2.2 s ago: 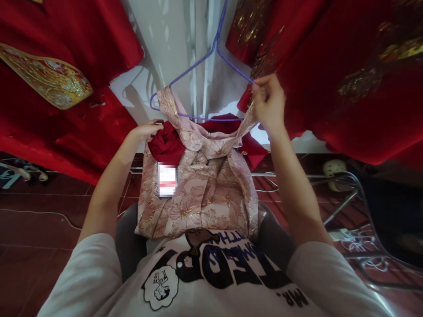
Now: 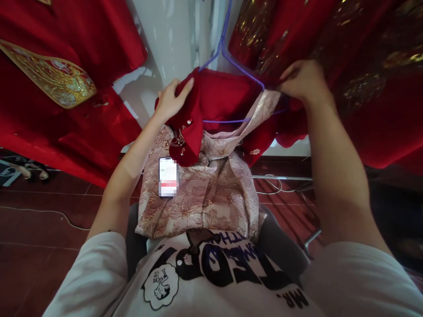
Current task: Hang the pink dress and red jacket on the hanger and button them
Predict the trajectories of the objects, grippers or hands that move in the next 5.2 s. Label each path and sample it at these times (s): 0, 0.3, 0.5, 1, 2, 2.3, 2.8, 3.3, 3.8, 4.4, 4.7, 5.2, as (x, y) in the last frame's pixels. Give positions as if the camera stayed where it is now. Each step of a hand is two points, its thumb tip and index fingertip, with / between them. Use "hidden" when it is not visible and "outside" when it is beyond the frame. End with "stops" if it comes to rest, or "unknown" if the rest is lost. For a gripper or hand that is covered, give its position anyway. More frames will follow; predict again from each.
red jacket: (218, 106) (219, 105) (221, 104) (217, 105) (214, 108) stops
right hand: (276, 91)/(277, 81) (297, 96)/(295, 92) (308, 98)/(298, 95) (256, 112)/(269, 79) (234, 79)/(244, 91) (206, 110)/(215, 98) (220, 124)/(217, 112) (212, 136)/(215, 105) (213, 136)/(216, 110) (214, 135)/(212, 119) stops

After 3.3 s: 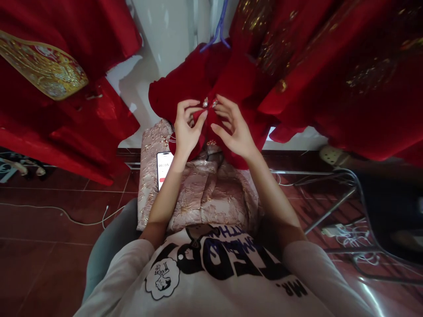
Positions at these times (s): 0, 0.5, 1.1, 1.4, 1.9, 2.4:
left hand: (205, 113)/(199, 102) (207, 115)/(206, 110) (214, 115)/(212, 110) (217, 113)/(213, 110) (214, 116)/(212, 113) (217, 115)/(212, 115)
right hand: (211, 129)/(214, 96) (212, 129)/(216, 101) (213, 128)/(211, 111) (213, 127)/(213, 108) (214, 128)/(213, 110) (218, 128)/(212, 111)

